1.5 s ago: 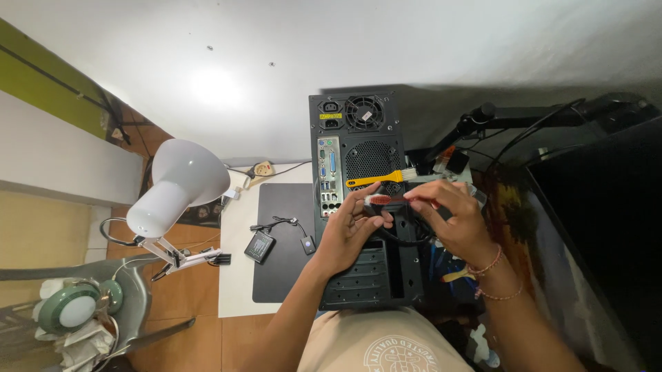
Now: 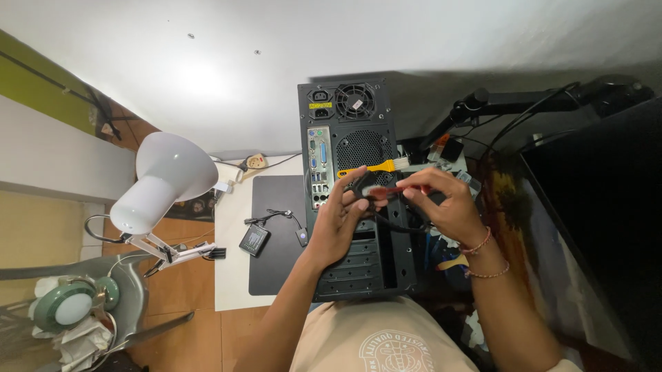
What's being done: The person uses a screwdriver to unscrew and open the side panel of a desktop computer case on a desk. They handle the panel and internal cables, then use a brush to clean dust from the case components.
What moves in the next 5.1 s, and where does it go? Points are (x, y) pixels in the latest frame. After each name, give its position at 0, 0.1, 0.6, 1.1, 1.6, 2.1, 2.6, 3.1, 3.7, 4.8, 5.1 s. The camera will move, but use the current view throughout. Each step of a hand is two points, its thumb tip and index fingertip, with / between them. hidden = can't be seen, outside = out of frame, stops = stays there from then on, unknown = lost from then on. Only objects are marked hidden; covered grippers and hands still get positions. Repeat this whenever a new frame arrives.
red toothbrush: (399, 189) (401, 196) (399, 205) (400, 198) (403, 195) (404, 194) (402, 195) (400, 210) (394, 209) (391, 211) (386, 212)
black power cable with plug: (369, 205) (370, 206) (368, 199) (365, 198) (365, 197) (364, 194) (364, 187) stops
left hand: (364, 200)/(365, 168) (361, 198)/(365, 172) (367, 198)/(363, 180) (365, 198)/(361, 178) (363, 198)/(360, 178) (369, 199)/(358, 180) (366, 195)/(360, 172) (366, 195)/(357, 172) (366, 195)/(355, 174) stops
right hand: (403, 199)/(399, 190) (406, 196)/(403, 187) (403, 205)/(405, 198) (401, 204)/(403, 197) (405, 201)/(406, 190) (407, 200)/(407, 191) (419, 202)/(411, 192) (419, 226)/(407, 205) (407, 234)/(397, 207) (395, 241)/(390, 213) (394, 243)/(388, 214)

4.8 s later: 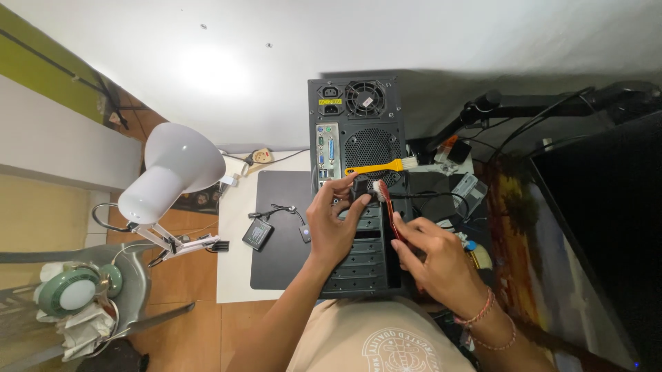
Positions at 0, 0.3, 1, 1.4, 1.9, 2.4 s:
red toothbrush: (392, 214) (388, 214) (399, 190) (387, 191) (392, 184) (396, 184)
right hand: (396, 244)/(391, 215) (394, 246)/(389, 216) (415, 211)/(409, 188) (405, 202)/(391, 187) (412, 192)/(400, 177) (416, 188)/(405, 174)

